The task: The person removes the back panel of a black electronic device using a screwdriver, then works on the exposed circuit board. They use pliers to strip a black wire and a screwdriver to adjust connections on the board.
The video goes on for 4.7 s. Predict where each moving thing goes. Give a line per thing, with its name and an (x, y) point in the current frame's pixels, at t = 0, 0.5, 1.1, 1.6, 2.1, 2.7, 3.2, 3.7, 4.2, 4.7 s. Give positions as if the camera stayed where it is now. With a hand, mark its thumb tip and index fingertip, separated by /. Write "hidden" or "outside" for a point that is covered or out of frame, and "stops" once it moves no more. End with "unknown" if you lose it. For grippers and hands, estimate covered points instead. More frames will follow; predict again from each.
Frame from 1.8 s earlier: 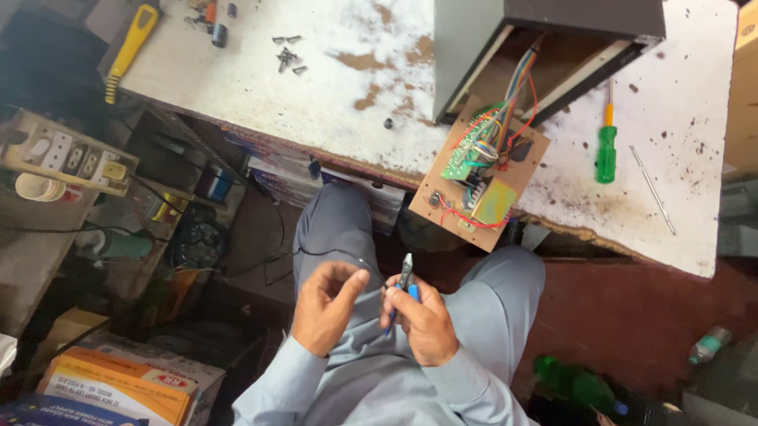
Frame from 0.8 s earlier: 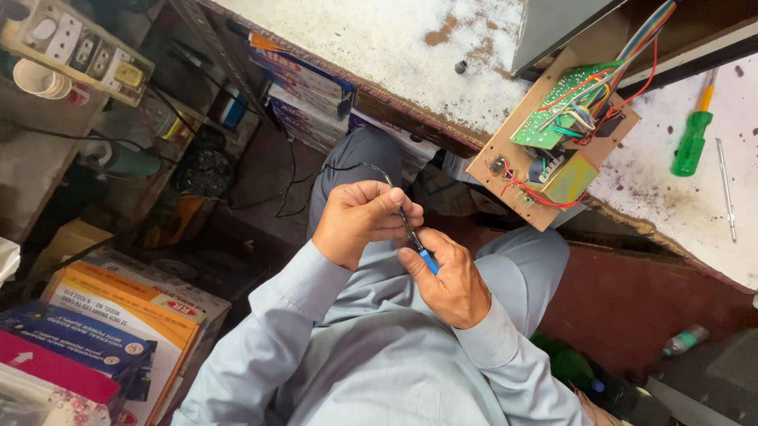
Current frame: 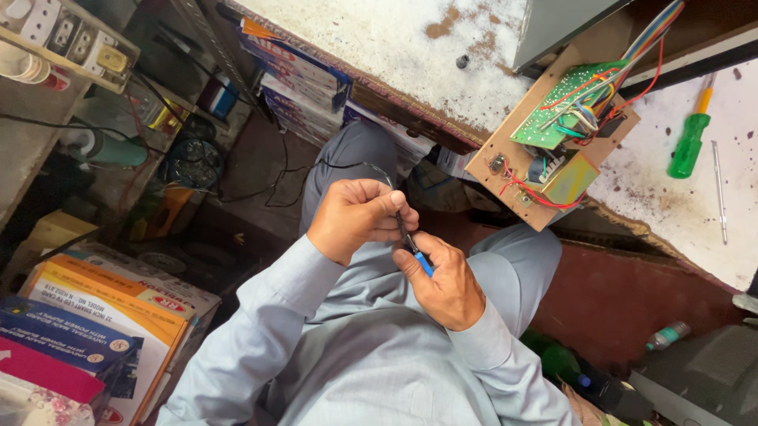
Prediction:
blue-handled cutting pliers: (418, 254) (418, 253) (419, 256) (418, 257) (416, 259) (417, 260) (432, 251) (426, 253) (455, 251) (457, 255)
black wire: (347, 166) (348, 167) (346, 169) (344, 171) (344, 173) (344, 175) (349, 179) (394, 218) (378, 212) (366, 208)
left hand: (398, 195)/(400, 208) (400, 195)/(403, 207) (403, 205)/(406, 213) (400, 206)/(405, 215) (400, 211)/(404, 220) (400, 212)/(405, 222) (399, 224)/(395, 234) (403, 231)/(392, 197) (426, 253)/(431, 247) (414, 219)/(421, 232)
right hand: (397, 252)/(406, 250) (395, 247)/(409, 251) (396, 250)/(407, 248) (395, 249)/(405, 259) (395, 255)/(402, 252) (393, 253)/(405, 261) (405, 252)/(402, 249) (407, 253)/(395, 257) (433, 253)/(426, 270) (436, 245)/(429, 254)

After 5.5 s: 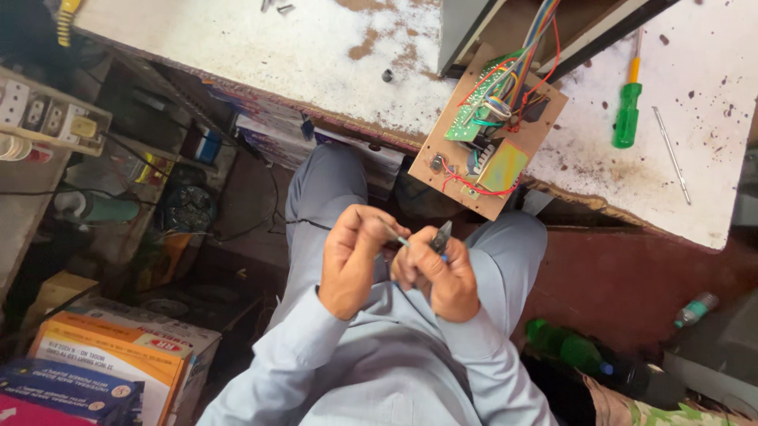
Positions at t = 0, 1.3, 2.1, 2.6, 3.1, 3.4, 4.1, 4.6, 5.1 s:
blue-handled cutting pliers: (439, 246) (449, 256) (455, 265) (459, 251) (430, 267) (430, 268) (457, 251) (448, 249) (449, 250)
black wire: (310, 222) (322, 248) (325, 252) (316, 273) (328, 254) (326, 243) (319, 245) (316, 242) (316, 251)
left hand: (376, 222)/(388, 226) (405, 249)/(407, 246) (408, 240)/(406, 240) (404, 229)/(406, 241) (407, 249)/(410, 248) (407, 253)/(409, 250) (412, 252)/(410, 246) (407, 250)/(405, 241) (409, 252)/(410, 245)
right hand: (421, 244)/(416, 264) (422, 243)/(418, 244) (429, 251)/(432, 248) (436, 242)/(435, 235) (414, 256)/(418, 249) (412, 256)/(422, 258) (426, 245)/(426, 233) (424, 246)/(416, 250) (432, 250)/(422, 255)

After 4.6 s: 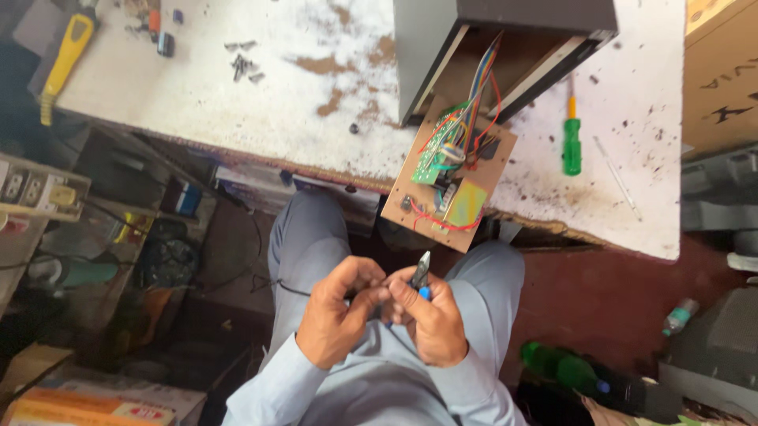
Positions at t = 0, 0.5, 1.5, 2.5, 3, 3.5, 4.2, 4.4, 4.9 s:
left hand: (382, 289)/(379, 281) (385, 291)/(385, 284) (382, 288)/(384, 279) (382, 288)/(383, 280) (380, 293)/(382, 287) (365, 298)/(380, 298) (372, 293)/(369, 294) (361, 294)/(359, 296) (377, 292)/(374, 285)

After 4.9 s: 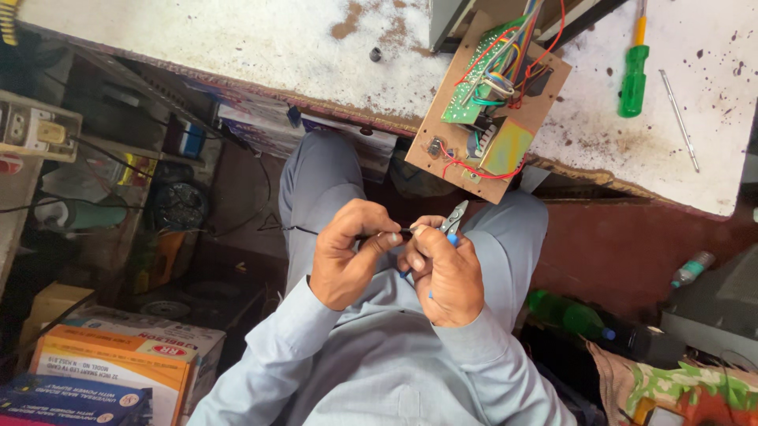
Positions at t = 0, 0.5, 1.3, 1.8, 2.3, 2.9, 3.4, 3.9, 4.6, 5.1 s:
blue-handled cutting pliers: (450, 232) (435, 248) (418, 260) (425, 247) (445, 245) (449, 246) (739, 172) (715, 151) stops
black wire: (302, 230) (301, 234) (304, 237) (301, 236) (302, 238) (306, 244) (294, 231) (298, 235) (386, 256) (472, 194)
small black grommet: (375, 54) (375, 54) (375, 54) (375, 54) (375, 54) (375, 54) (375, 54) (375, 54) (369, 50) (396, 154)
left hand: (394, 237)/(391, 230) (380, 228)/(373, 224) (382, 242)/(389, 245) (390, 231)/(387, 222) (404, 241)/(404, 234) (401, 240)/(399, 232) (375, 214)/(375, 218) (408, 216)/(417, 215) (373, 57)/(363, 39) (383, 159)/(394, 144)
right hand: (422, 230)/(418, 229) (412, 241)/(406, 239) (394, 251)/(395, 242) (408, 245)/(397, 252) (416, 239)/(419, 226) (421, 227)/(425, 224) (706, 179)/(713, 162) (598, 208)/(577, 216) (483, 248)/(464, 242) (462, 210)/(449, 197)

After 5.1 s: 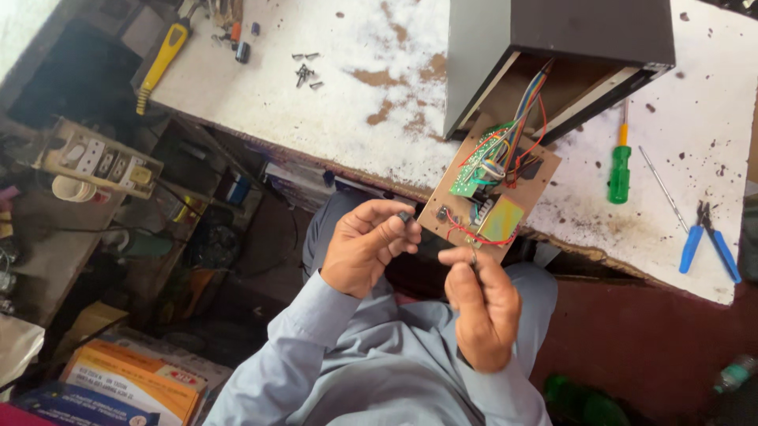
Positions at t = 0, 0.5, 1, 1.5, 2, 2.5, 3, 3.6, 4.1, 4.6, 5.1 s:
black wire: (471, 258) (309, 279) (312, 278) (414, 301) (417, 297) (393, 385) (471, 380) (458, 355) stops
small black grommet: (404, 218) (407, 261) (405, 263) (402, 260) (410, 269) (427, 313) (443, 324) (454, 297) (447, 284) (446, 286) (442, 280)
thin metal rod: (663, 189) (663, 189) (663, 189) (663, 189) (663, 189) (663, 189) (663, 189) (635, 180) (630, 214) (683, 218) (459, 302)
left hand: (394, 221)/(405, 210) (405, 262)/(413, 268) (407, 265)/(414, 273) (392, 263)/(403, 243) (405, 281)/(408, 252) (421, 319)/(430, 313) (444, 331)/(449, 323) (442, 295)/(456, 289) (437, 286)/(442, 277) (438, 286)/(447, 277) (429, 275)/(439, 273)
right hand: (455, 269)/(445, 257) (414, 263)/(412, 252) (415, 261)/(414, 255) (456, 273)/(434, 259) (444, 273)/(430, 267) outside (688, 421)/(696, 418) (657, 206)/(656, 213) (620, 218)/(625, 217) (672, 236)/(684, 232) (464, 324)/(465, 307)

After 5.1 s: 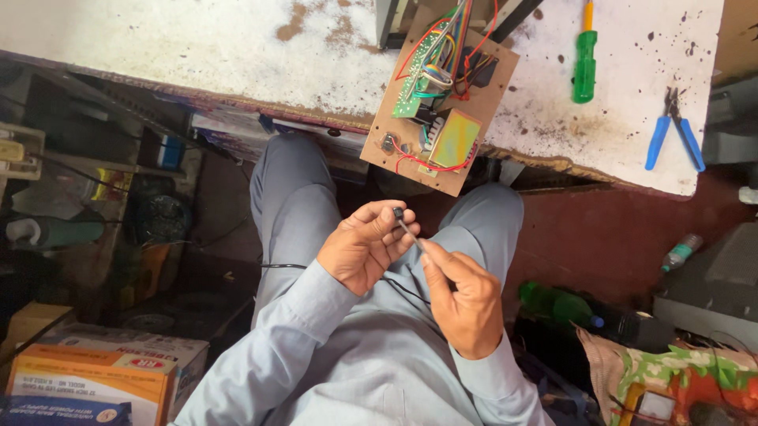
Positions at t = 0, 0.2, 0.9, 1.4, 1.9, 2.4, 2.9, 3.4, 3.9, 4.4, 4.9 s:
black wire: (405, 290) (405, 290) (405, 290) (405, 290) (405, 290) (405, 290) (405, 290) (405, 290) (432, 306) (483, 286) (450, 269)
small black grommet: (398, 213) (394, 214) (396, 219) (395, 220) (396, 226) (405, 231) (426, 245) (428, 249) (442, 247) (471, 256) (358, 220)
thin metal rod: (413, 237) (407, 235) (409, 237) (410, 236) (412, 239) (630, 126) (654, 149) stops
left hand: (384, 210)/(396, 206) (381, 211)/(392, 206) (389, 223)/(396, 211) (390, 223)/(396, 214) (390, 224)/(394, 213) (397, 229)/(401, 223) (421, 244)/(424, 233) (415, 251)/(419, 242) (428, 249)/(435, 239) (461, 259)/(466, 250) (364, 223)/(369, 216)
right hand: (426, 258)/(426, 239) (420, 257)/(419, 238) (417, 257)/(417, 243) (418, 254)/(415, 247) (424, 260)/(416, 262) (631, 151)/(626, 141) (441, 272)/(443, 243) (449, 255)/(446, 242) (490, 335)/(487, 321) (501, 304)/(507, 289) (554, 300)/(547, 293)

